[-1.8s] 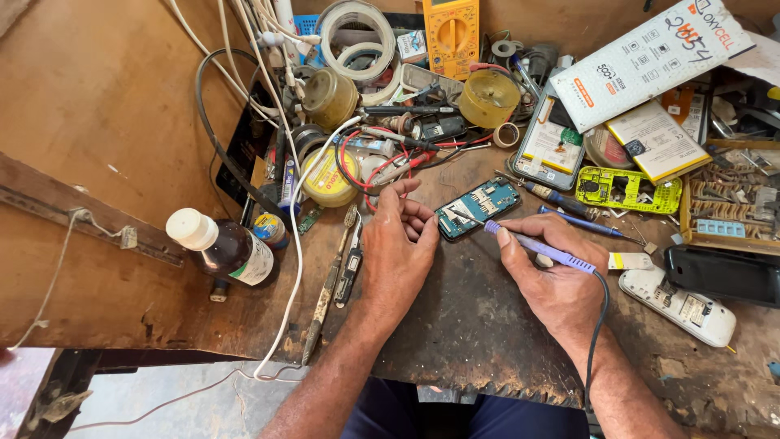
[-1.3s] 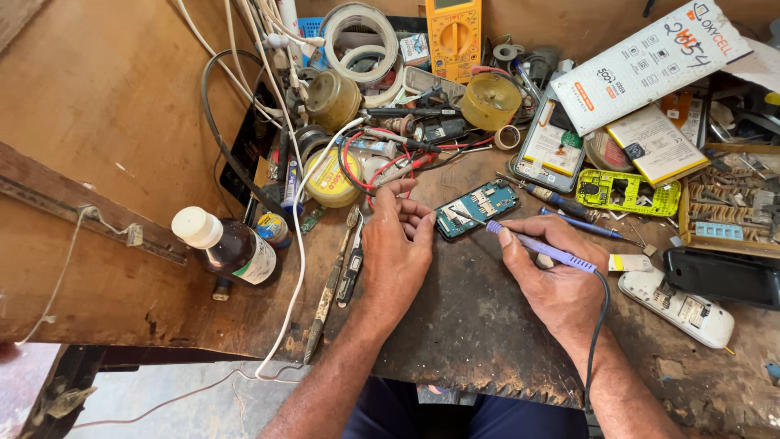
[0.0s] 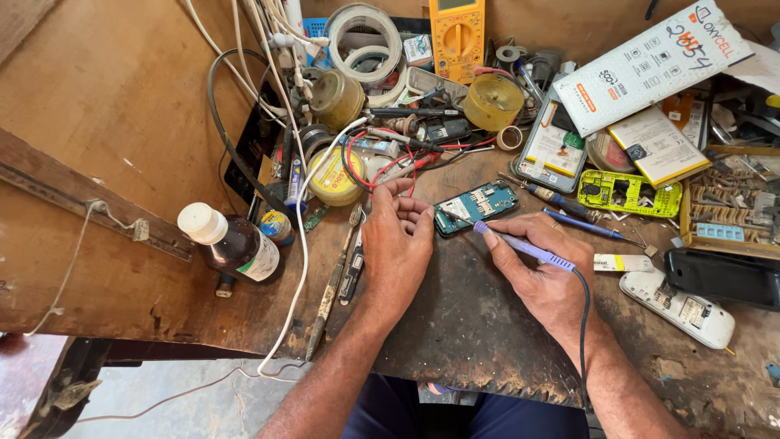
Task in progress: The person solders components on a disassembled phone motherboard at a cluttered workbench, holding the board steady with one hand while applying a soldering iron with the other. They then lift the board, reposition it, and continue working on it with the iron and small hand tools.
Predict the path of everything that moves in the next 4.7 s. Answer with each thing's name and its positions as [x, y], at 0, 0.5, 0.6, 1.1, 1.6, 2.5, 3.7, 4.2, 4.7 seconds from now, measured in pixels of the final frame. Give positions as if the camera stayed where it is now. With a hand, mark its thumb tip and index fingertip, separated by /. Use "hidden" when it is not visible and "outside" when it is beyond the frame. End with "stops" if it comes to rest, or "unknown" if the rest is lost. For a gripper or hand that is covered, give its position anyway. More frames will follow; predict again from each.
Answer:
purple soldering iron: [514, 243] [509, 223] [484, 222] [443, 171] [357, 135] [319, 83] [306, 26] [312, 26] [325, 29]
left hand: [429, 208]/[408, 182] [415, 200]/[396, 176] [403, 197]/[385, 175] [372, 169]/[357, 152] [319, 139]/[306, 121] [290, 95]/[281, 82] [269, 45]/[265, 29] [265, 37]/[271, 26] [279, 41]/[282, 29]
right hand: [489, 236]/[492, 223] [483, 220]/[489, 210] [465, 215]/[470, 204] [423, 159]/[415, 144] [334, 121]/[333, 115] [298, 73]/[298, 70] [283, 20]/[287, 18] [285, 35]/[290, 24] [297, 41]/[303, 29]

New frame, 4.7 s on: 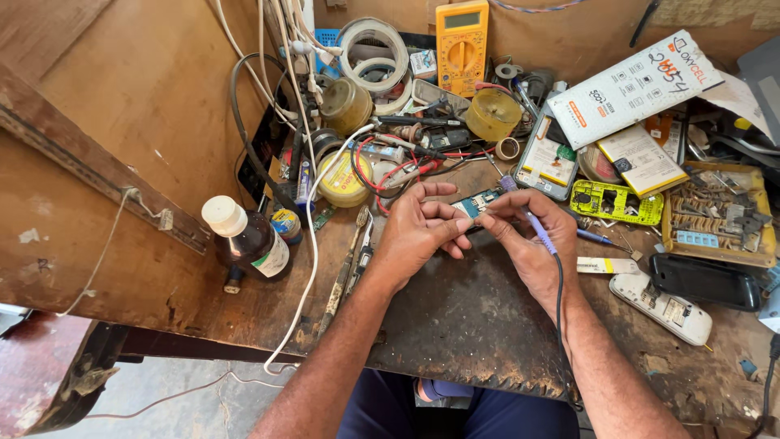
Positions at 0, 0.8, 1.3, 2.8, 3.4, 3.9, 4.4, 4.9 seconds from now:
purple soldering iron: [529, 216] [522, 201] [519, 204] [483, 185] [483, 174] [495, 170] [505, 174] [517, 182]
left hand: [464, 220]/[450, 188] [454, 211]/[441, 179] [449, 199]/[437, 171] [411, 177]/[397, 152] [425, 174]/[410, 147] [437, 173]/[423, 145] [444, 177]/[429, 145] [461, 187]/[438, 156]
right hand: [486, 220]/[494, 209] [480, 202]/[487, 192] [479, 205]/[483, 197] [444, 187]/[448, 179] [441, 179]/[450, 170] [454, 174]/[465, 169] [463, 177]/[475, 172] [475, 184]/[487, 182]

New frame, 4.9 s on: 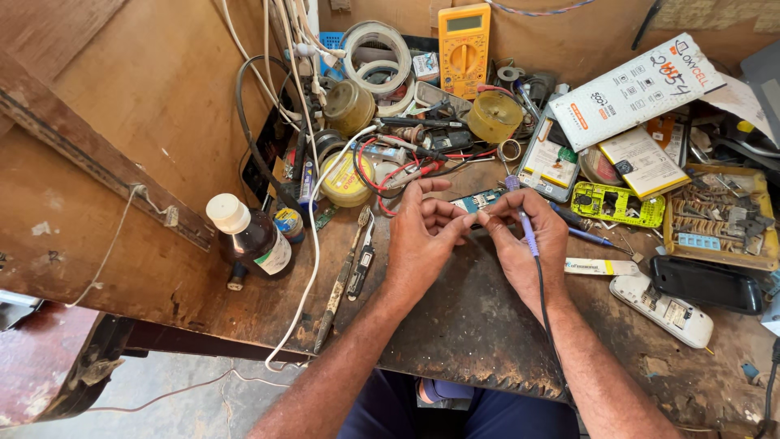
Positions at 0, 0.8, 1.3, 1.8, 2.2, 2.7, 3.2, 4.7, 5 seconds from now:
purple soldering iron: [524, 216] [556, 233] [591, 240] [600, 230] [626, 217] [628, 208] [624, 211] [615, 200] [620, 199]
left hand: [469, 220]/[446, 188] [471, 226]/[444, 194] [481, 223]/[456, 197] [495, 216]/[470, 189] [510, 209]/[486, 177] [516, 199]/[493, 171] [518, 196]/[494, 170] [515, 187]/[491, 162] [514, 187]/[490, 162]
right hand: [483, 217]/[494, 215] [512, 228]/[523, 227] [582, 221]/[571, 195] [568, 225]/[575, 202] [600, 210]/[594, 196] [604, 201]/[600, 195] [601, 205]/[598, 203] [591, 196]/[587, 192] [597, 194]/[593, 191]

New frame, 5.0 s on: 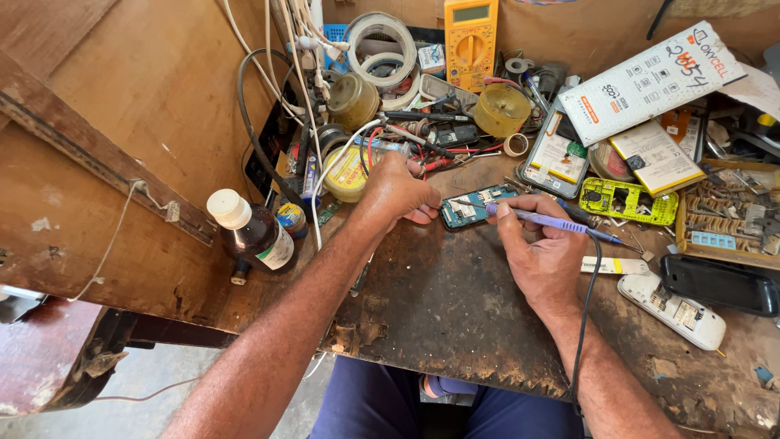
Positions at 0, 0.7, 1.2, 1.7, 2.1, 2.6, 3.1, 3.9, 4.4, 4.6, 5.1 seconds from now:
purple soldering iron: [526, 216] [521, 214] [512, 217] [506, 213] [500, 209] [497, 204] [496, 199] [500, 197] [500, 195] stops
left hand: [438, 200]/[420, 173] [434, 198]/[420, 174] [429, 200]/[411, 173] [427, 196]/[408, 171] [422, 192]/[406, 168] [418, 189]/[402, 164] [420, 184]/[403, 160] [420, 182]/[404, 159] stops
right hand: [503, 210]/[502, 207] [497, 208]/[497, 205] [489, 212]/[487, 208] [482, 209]/[482, 206] [475, 204]/[475, 201] [473, 199]/[474, 197] [472, 194]/[472, 193] [477, 191]/[476, 190] [477, 189]/[476, 189] stops

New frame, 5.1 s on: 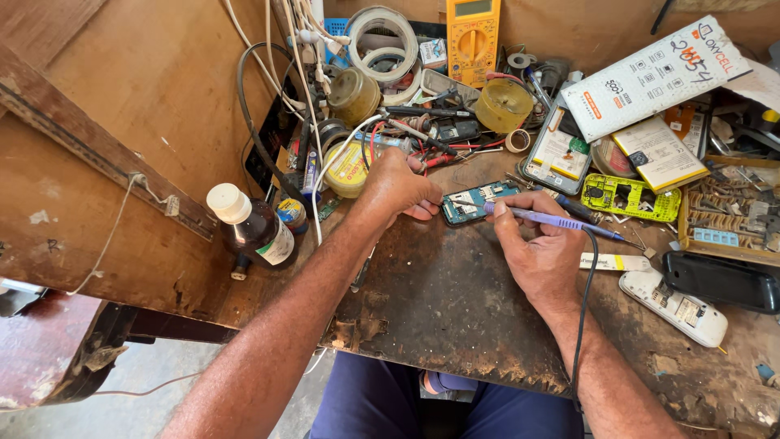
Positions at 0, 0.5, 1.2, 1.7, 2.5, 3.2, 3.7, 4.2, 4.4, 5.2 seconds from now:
purple soldering iron: [524, 215] [524, 207] [524, 203] [534, 199] [533, 196] [533, 198] [539, 198] [546, 199] [549, 201] [545, 208]
left hand: [439, 195]/[421, 170] [440, 191]/[422, 166] [441, 187]/[423, 163] [439, 186]/[421, 163] [440, 186]/[423, 163] [438, 186]/[421, 162] [439, 182]/[424, 153] [449, 187]/[440, 158] [451, 189]/[442, 160] [455, 189]/[442, 161]
right hand: [500, 208]/[498, 206] [500, 202]/[498, 201] [501, 197]/[499, 196] [510, 190]/[509, 186] [509, 189]/[509, 183] [509, 189]/[509, 186] [516, 189]/[515, 186] [523, 190]/[523, 186] [524, 192]/[524, 187] [522, 198]/[520, 200]

